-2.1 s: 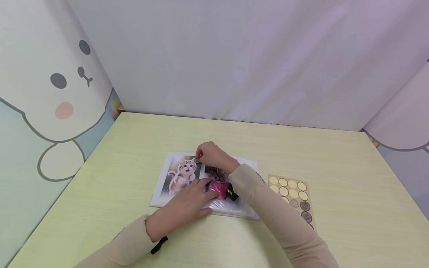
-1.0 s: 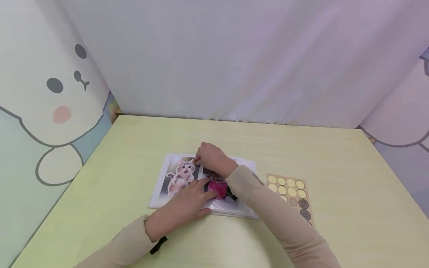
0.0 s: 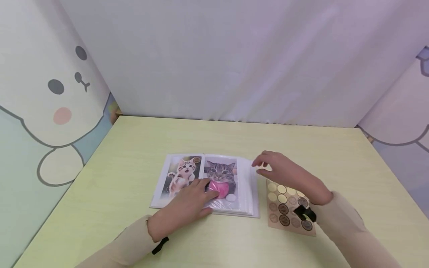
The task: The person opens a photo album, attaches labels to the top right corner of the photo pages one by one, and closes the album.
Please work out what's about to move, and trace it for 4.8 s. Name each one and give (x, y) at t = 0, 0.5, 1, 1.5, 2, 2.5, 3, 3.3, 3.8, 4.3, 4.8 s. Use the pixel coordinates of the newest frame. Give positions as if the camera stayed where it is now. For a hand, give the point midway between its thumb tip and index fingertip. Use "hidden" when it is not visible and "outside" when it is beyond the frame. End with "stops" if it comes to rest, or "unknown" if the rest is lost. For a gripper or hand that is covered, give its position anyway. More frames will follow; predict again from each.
round tan sticker: (292, 201) (292, 201) (292, 201) (292, 201) (292, 201) (292, 200) (292, 199) (293, 200) (291, 195) (263, 172) (236, 164)
right hand: (257, 171) (285, 187) (294, 200) (294, 203) (294, 203) (295, 201) (296, 201) (296, 202) (295, 195) (267, 172) (241, 161)

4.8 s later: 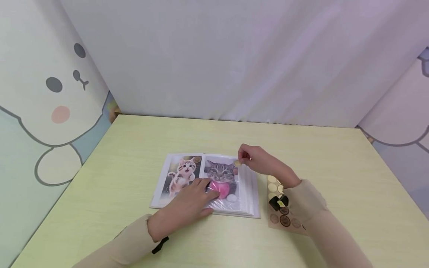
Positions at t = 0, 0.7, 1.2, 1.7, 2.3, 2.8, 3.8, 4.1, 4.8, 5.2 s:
right hand: (242, 161) (235, 160) (234, 162) (233, 163) (233, 165) (233, 165) (234, 177) (237, 188) (237, 198) (235, 199)

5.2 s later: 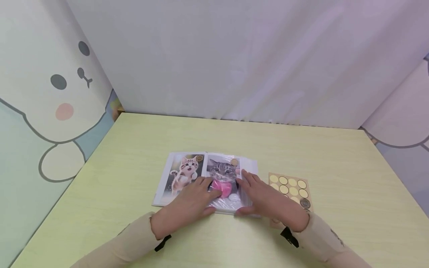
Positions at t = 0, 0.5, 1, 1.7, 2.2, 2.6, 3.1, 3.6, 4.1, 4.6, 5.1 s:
round tan sticker: (234, 162) (234, 162) (234, 162) (234, 159) (233, 158) (231, 153) hidden hidden hidden hidden hidden
left hand: (218, 204) (219, 204) (220, 204) (220, 199) (219, 198) (214, 196) (201, 189) (177, 188) (160, 194) (159, 202) (160, 204)
right hand: (237, 199) (237, 198) (238, 204) (238, 190) (241, 181) (238, 190) stops

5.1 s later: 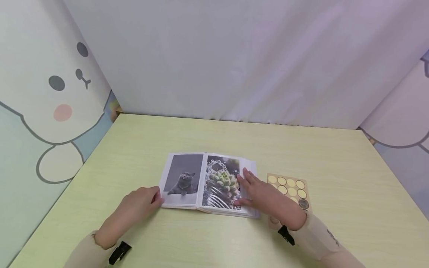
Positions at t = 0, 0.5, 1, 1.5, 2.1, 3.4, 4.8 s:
left hand: (157, 205) (188, 197) (213, 195) (217, 199) stops
right hand: (238, 192) (237, 192) (238, 192) (245, 192) (287, 191) (307, 206) (309, 204)

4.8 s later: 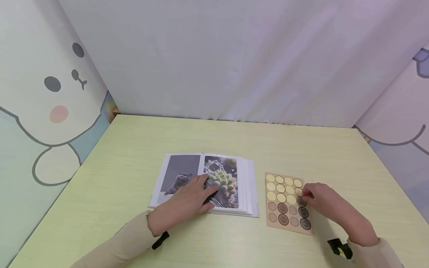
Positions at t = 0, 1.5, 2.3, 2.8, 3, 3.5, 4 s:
round dark gray sticker: (302, 201) (233, 165) (199, 160) (195, 159) stops
right hand: (306, 202) (232, 166) (198, 158) (195, 158) stops

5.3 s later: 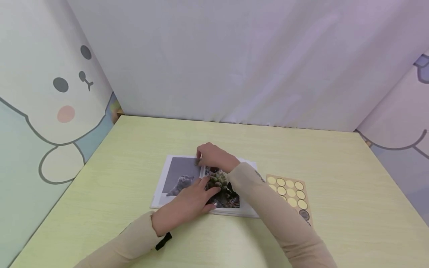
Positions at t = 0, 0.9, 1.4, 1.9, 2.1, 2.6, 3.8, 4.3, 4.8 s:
right hand: (198, 163) (246, 165) (270, 192) (274, 212) (274, 213) (275, 212) (274, 209) (276, 208) (275, 200)

